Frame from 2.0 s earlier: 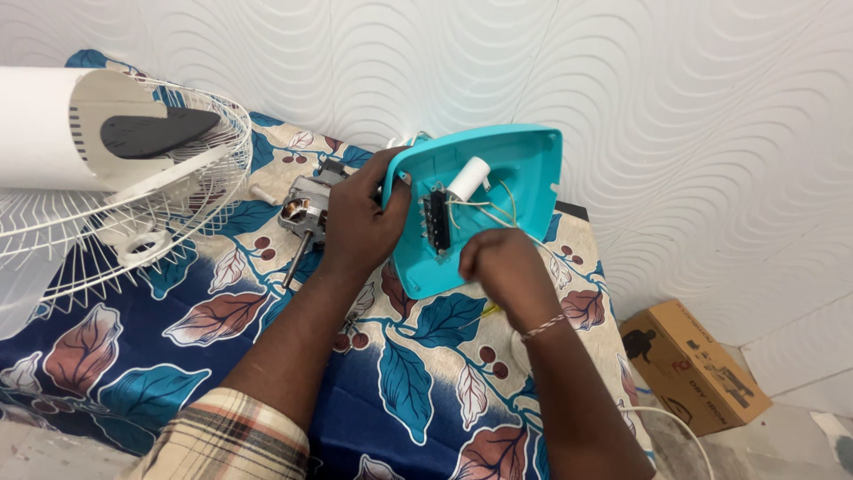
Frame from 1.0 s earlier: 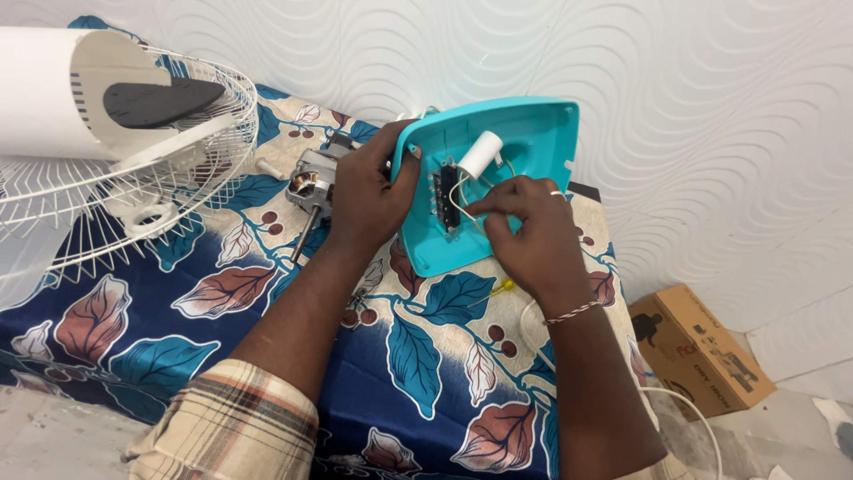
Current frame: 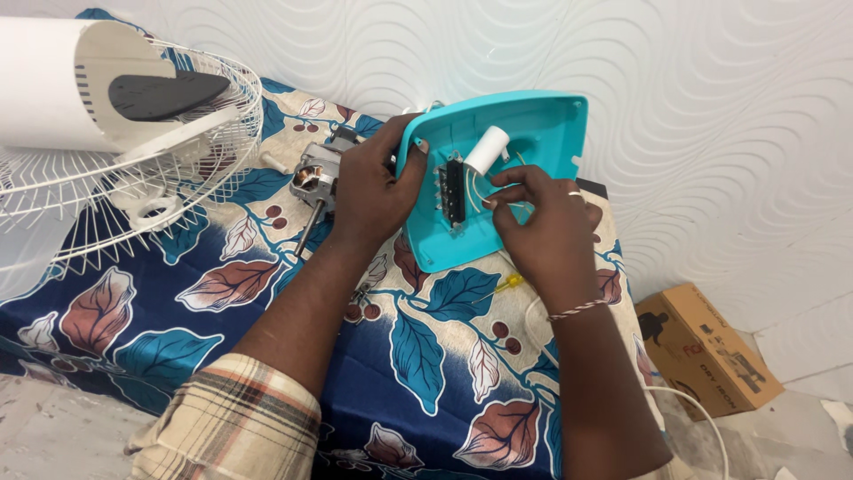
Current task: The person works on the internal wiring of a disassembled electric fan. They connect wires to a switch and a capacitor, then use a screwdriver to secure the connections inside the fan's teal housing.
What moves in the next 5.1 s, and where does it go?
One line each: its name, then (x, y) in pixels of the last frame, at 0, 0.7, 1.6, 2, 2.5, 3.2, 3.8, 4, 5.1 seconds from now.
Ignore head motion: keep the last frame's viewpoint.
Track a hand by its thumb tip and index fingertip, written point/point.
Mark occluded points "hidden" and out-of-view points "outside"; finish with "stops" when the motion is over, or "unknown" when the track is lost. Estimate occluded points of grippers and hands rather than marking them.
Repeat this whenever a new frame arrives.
teal plastic fan housing: (490, 176) (494, 176) (500, 170) (502, 171) stops
thin white wires: (488, 204) (511, 192) (490, 193) (492, 191) (506, 184) (498, 193) (496, 192) (496, 190) (506, 190)
left hand: (424, 141)/(428, 114) (443, 163)/(430, 106) (448, 168)/(432, 115) (449, 168)/(430, 115) (447, 170)/(431, 119) (448, 172)/(432, 121) (443, 180)/(435, 125) (441, 181)/(450, 166) (451, 189)/(463, 180)
right hand: (499, 207)/(497, 185) (486, 185)/(506, 184) (496, 189)/(479, 182) (481, 200)/(483, 179) (479, 172)/(488, 161) (474, 188)/(492, 142) (471, 185)/(495, 136) (472, 182)/(494, 139) (479, 181)/(540, 99)

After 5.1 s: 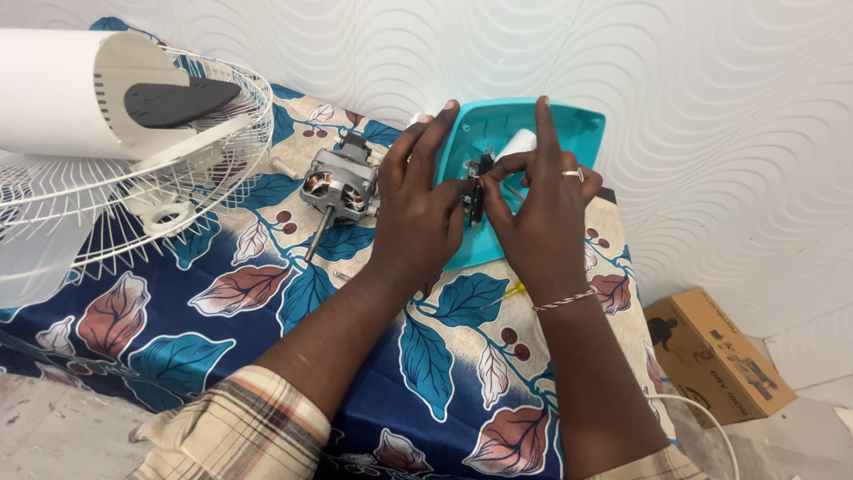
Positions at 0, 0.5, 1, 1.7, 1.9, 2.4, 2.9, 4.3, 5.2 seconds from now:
left hand: (455, 194)/(468, 185) (460, 198)/(485, 181) (461, 204)/(492, 179) (460, 206)/(493, 183) (459, 208)/(493, 185) (462, 204)/(479, 185) (464, 195)/(471, 195) (467, 196)/(459, 208) (462, 196)/(463, 190)
right hand: (483, 186)/(545, 104) (490, 189)/(551, 102) (493, 184)/(556, 99) (489, 189)/(538, 116) (486, 187)/(537, 117) (490, 183)/(541, 110) (488, 194)/(515, 134) (483, 199)/(504, 158) (482, 199)/(493, 146)

